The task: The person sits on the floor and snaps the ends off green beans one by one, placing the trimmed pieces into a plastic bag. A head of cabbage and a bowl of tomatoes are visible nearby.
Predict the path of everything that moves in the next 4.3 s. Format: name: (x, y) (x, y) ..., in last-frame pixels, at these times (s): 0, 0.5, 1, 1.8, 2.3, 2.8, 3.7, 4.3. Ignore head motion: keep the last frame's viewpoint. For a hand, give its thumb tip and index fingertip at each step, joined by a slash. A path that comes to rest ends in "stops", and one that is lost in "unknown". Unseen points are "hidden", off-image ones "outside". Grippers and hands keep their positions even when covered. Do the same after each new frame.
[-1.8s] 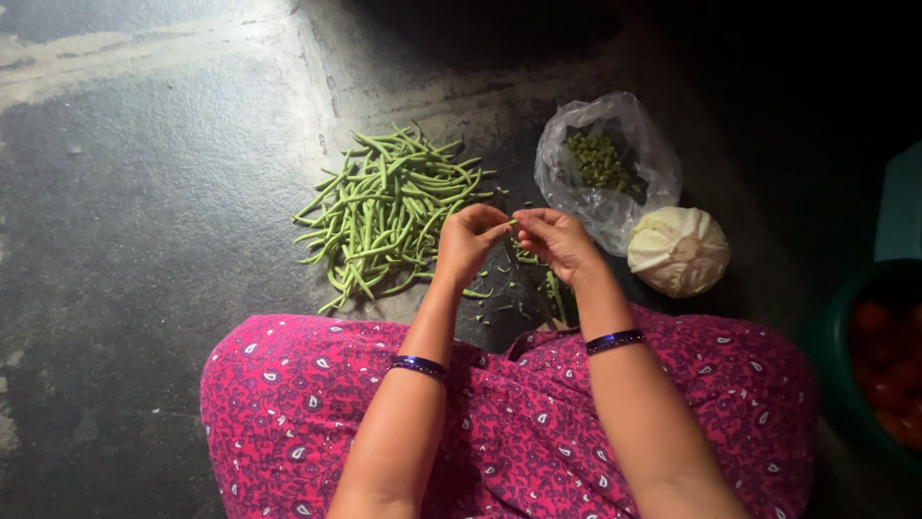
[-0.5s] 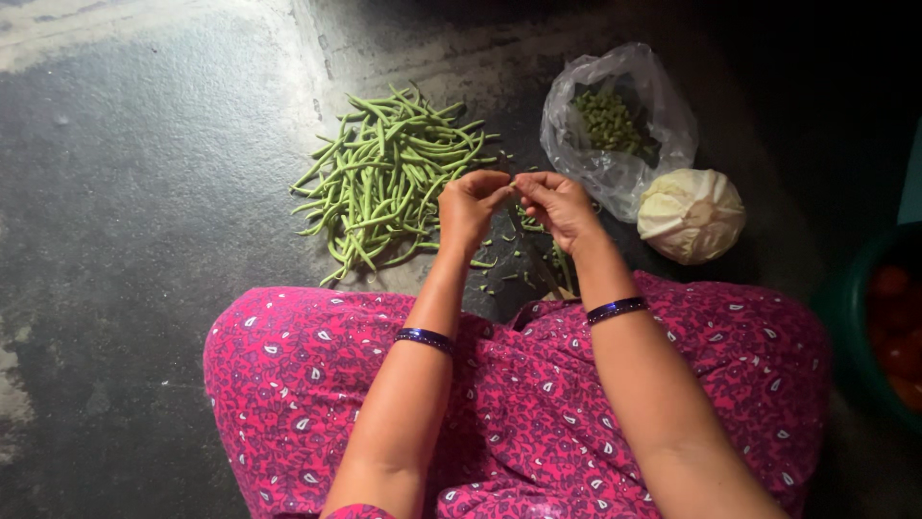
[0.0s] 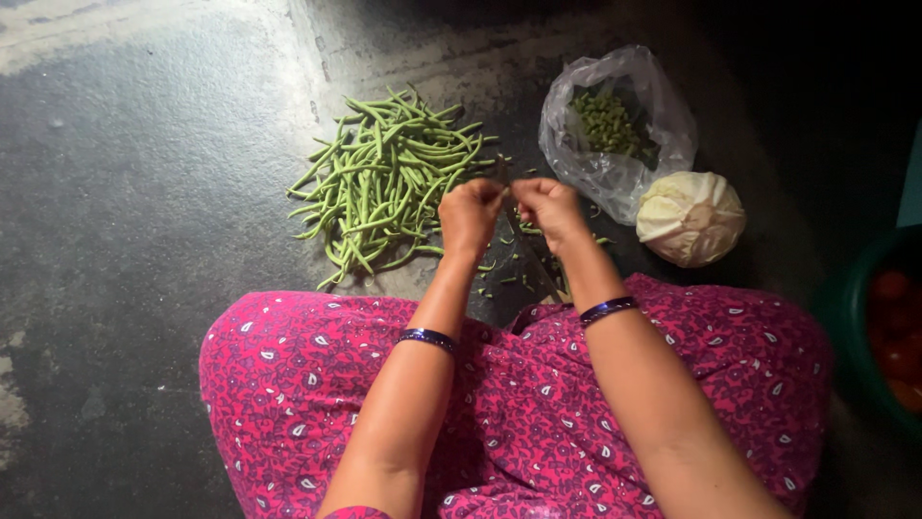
right hand: (515, 192)/(515, 193) (533, 182)/(523, 188) (522, 187)/(521, 190) (529, 185)/(518, 188) (520, 189)/(518, 188) (545, 180)/(531, 187) (521, 194)/(518, 196) (525, 187)/(520, 187)

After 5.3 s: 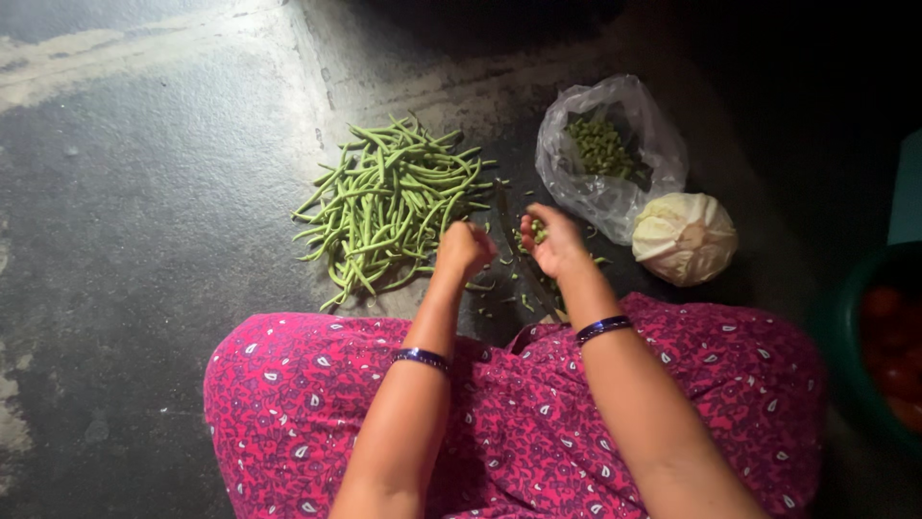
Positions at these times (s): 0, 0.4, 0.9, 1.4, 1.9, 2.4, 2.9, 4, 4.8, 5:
green bean: hidden hidden hidden (511, 234) (502, 220) (503, 214) (489, 228) (504, 212) (483, 239) (498, 221)
left hand: (489, 250)/(485, 246) (457, 240)/(460, 234) (457, 236)/(462, 237) (503, 238)/(509, 236) (495, 226)/(495, 224) (499, 219)/(495, 211) (490, 228)/(485, 226) (499, 218)/(495, 214) (486, 240)/(481, 232) (494, 230)/(494, 220)
right hand: (535, 207)/(532, 213) (650, 178)/(589, 179) (627, 191)/(588, 183) (546, 187)/(532, 191) (520, 211)/(509, 212) (517, 210)/(512, 206) (514, 215)/(511, 216) (515, 206)/(509, 205) (521, 219)/(519, 221) (542, 207)/(526, 209)

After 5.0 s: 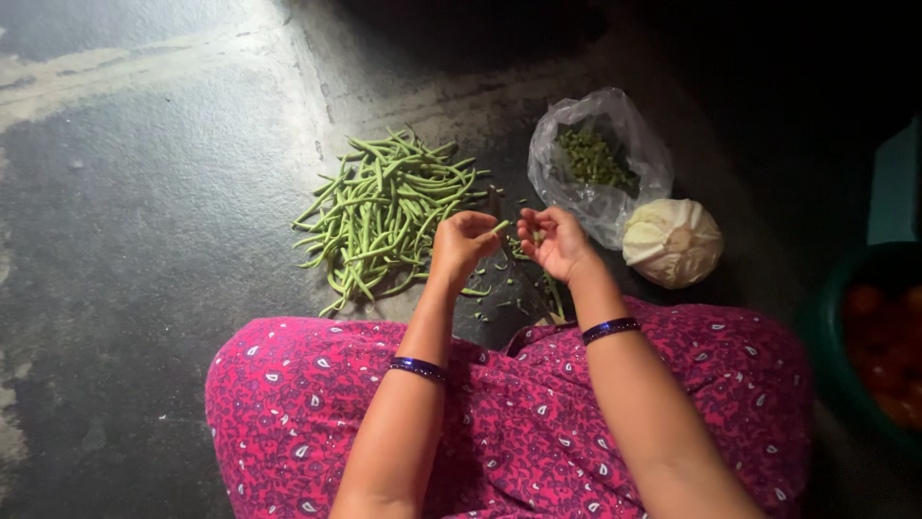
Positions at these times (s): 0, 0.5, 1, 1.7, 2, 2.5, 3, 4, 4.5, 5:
green bean: (498, 226) (503, 217) (502, 222) (500, 222) (505, 216) (501, 221) (503, 230) (502, 221) (554, 244) hidden
long green bean: (473, 291) (473, 291) (473, 291) (473, 291) (473, 291) (473, 291) (473, 291) (473, 291) (473, 291) (483, 270)
left hand: (494, 235)/(494, 225) (496, 222)/(495, 219) (497, 226)/(493, 225) (494, 226)/(491, 223) (502, 220)/(499, 217) (499, 221)/(494, 220) (496, 236)/(494, 227) (499, 221)/(493, 221) (479, 276)/(497, 272) (452, 270)/(453, 270)
right hand: (541, 212)/(526, 215) (514, 215)/(510, 211) (511, 217)/(509, 219) (531, 211)/(520, 216) (517, 214)/(511, 214) (509, 217)/(509, 221) (538, 214)/(524, 215) (511, 219)/(509, 222) (559, 230)/(557, 223) (637, 204)/(587, 207)

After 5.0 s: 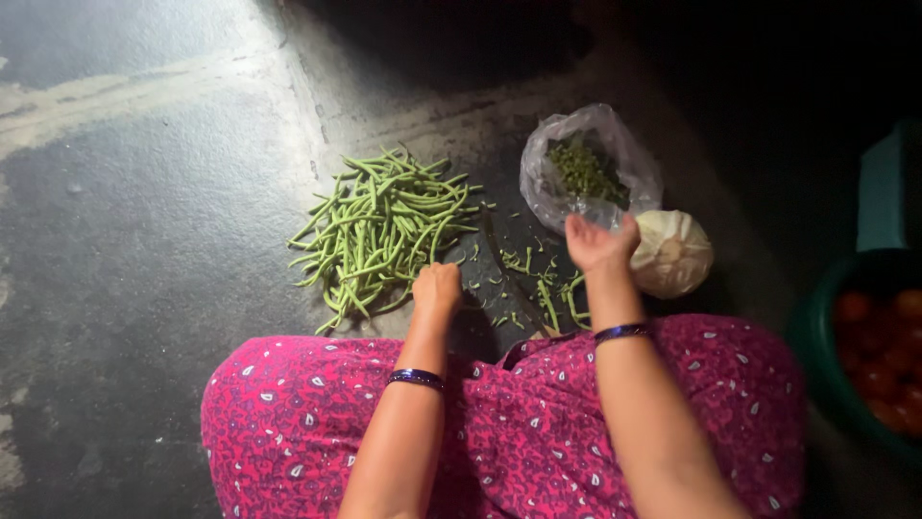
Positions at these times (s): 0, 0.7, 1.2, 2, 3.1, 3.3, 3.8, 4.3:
long green bean: (481, 281) (492, 252) (487, 242) (483, 237) (495, 232) stops
left hand: (448, 281)/(449, 281) (486, 264)/(485, 261) (478, 256)/(475, 249) (475, 250)/(473, 237) (490, 240)/(486, 232) (492, 235)/(489, 228) (489, 234)/(486, 229) (496, 239)/(489, 235)
right hand: (629, 213)/(580, 216) (523, 219)/(510, 242) (508, 234)/(506, 236) (505, 230)/(500, 227) (519, 222)/(508, 227) (507, 222)/(506, 226) (502, 227)/(503, 231) (522, 226)/(512, 223)

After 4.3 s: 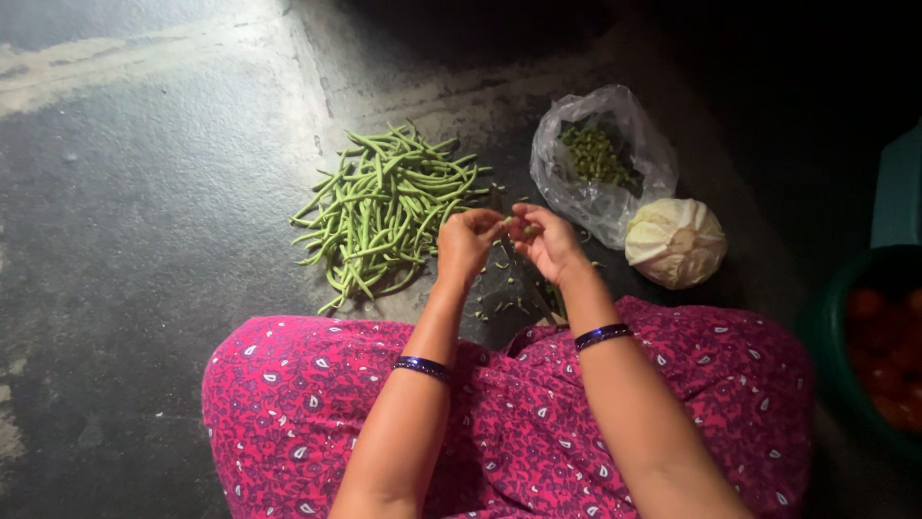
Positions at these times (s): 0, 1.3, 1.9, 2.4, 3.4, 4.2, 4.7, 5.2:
left hand: (504, 227)/(497, 222) (495, 220)/(497, 209) (456, 198)/(473, 194) (496, 219)/(492, 219) (501, 220)/(499, 218) (490, 229)/(484, 226) (493, 216)/(499, 216) (495, 217)/(496, 215)
right hand: (530, 214)/(520, 210) (537, 208)/(528, 213) (521, 208)/(520, 209) (515, 207)/(512, 212) (513, 212)/(512, 216) (511, 218)/(512, 222) (510, 212)/(511, 215) (512, 210)/(511, 213)

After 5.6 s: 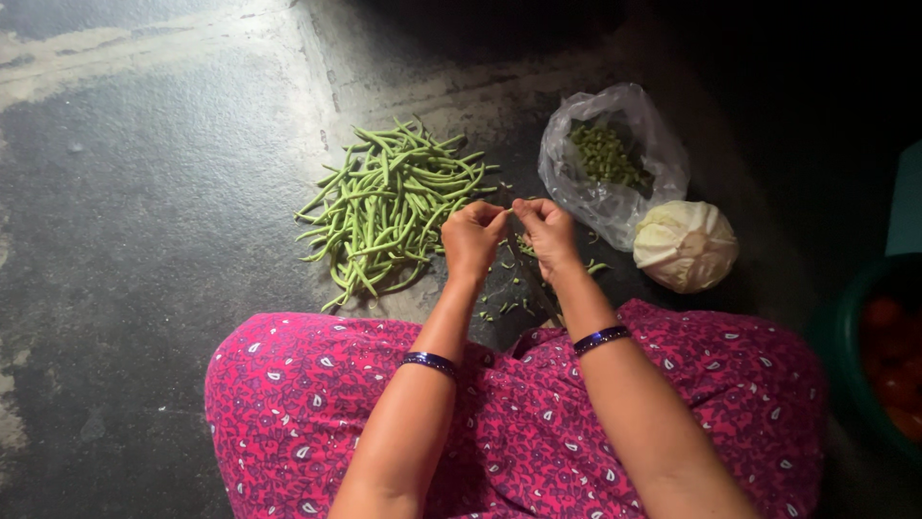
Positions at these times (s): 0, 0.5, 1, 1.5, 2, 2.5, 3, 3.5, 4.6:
long green bean: (509, 211) (508, 211) (502, 213) (509, 208) (509, 213) (512, 211) (551, 242) hidden hidden
left hand: (503, 213)/(500, 213) (500, 213)/(502, 211) (488, 210)/(482, 202) (504, 212)/(502, 210) (503, 217)/(503, 208) (508, 212)/(505, 208) (485, 253)/(488, 246) (460, 217)/(452, 224) (448, 236)/(438, 233)
right hand: (518, 204)/(521, 213) (541, 203)/(527, 208) (520, 203)/(521, 208) (518, 203)/(520, 210) (540, 204)/(526, 209) (520, 208)/(520, 211) (547, 218)/(549, 226) (655, 193)/(593, 185) (562, 200)/(560, 192)

